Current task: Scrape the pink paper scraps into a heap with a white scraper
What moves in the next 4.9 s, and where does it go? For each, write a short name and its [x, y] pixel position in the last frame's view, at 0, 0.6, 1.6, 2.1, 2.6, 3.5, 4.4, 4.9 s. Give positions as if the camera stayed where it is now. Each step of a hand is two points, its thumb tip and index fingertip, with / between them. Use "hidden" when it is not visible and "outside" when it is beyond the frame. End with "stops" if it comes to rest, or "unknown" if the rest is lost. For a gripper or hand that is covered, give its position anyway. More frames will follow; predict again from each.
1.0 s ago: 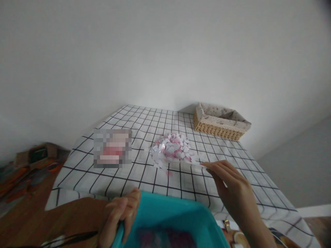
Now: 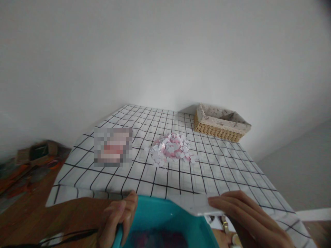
white plastic scraper: [194, 204] [192, 171] [215, 182] [188, 158] [181, 157] [186, 151] [200, 174] [198, 180]
teal plastic bin: [163, 229] [163, 228] [164, 228] [167, 220] [170, 212] [172, 215] [172, 220] [172, 223]
right hand: [228, 217]/[213, 207] [211, 177]/[199, 174] [233, 192]/[222, 186] [209, 165]/[196, 162] [201, 162]/[189, 159] [204, 158]/[193, 154] [229, 182]/[214, 177] [227, 193]/[207, 184]

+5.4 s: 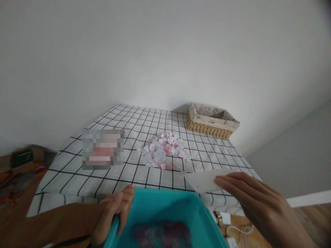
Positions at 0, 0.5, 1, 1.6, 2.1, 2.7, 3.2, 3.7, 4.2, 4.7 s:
white plastic scraper: [205, 181] [191, 171] [184, 166] [178, 172] [184, 166] [185, 160] [181, 163] [184, 169] [182, 179] [181, 182]
teal plastic bin: [164, 223] [164, 223] [164, 223] [164, 222] [163, 222] [163, 221] [163, 220] [162, 225] [161, 230] [161, 231]
right hand: [237, 195]/[218, 183] [218, 182]/[203, 176] [208, 176]/[194, 171] [203, 178]/[189, 175] [210, 174]/[195, 169] [210, 168]/[194, 163] [204, 170]/[191, 166] [206, 176]/[194, 172] [211, 190]/[196, 186] [211, 189]/[195, 186]

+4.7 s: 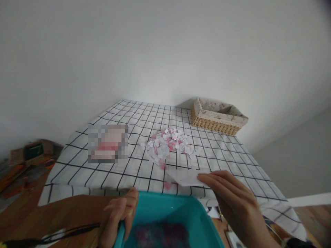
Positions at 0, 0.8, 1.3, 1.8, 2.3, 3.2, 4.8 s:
white plastic scraper: [186, 178] [190, 182] [196, 192] [193, 194] [197, 187] [209, 171] [207, 169]
teal plastic bin: [166, 225] [167, 226] [166, 226] [167, 227] [166, 227] [167, 235] hidden
right hand: [218, 186]/[201, 182] [218, 194]/[202, 190] [226, 199]/[209, 193] [227, 203]/[207, 195] [230, 202]/[211, 193] [229, 183]/[217, 177] [235, 185]/[219, 177]

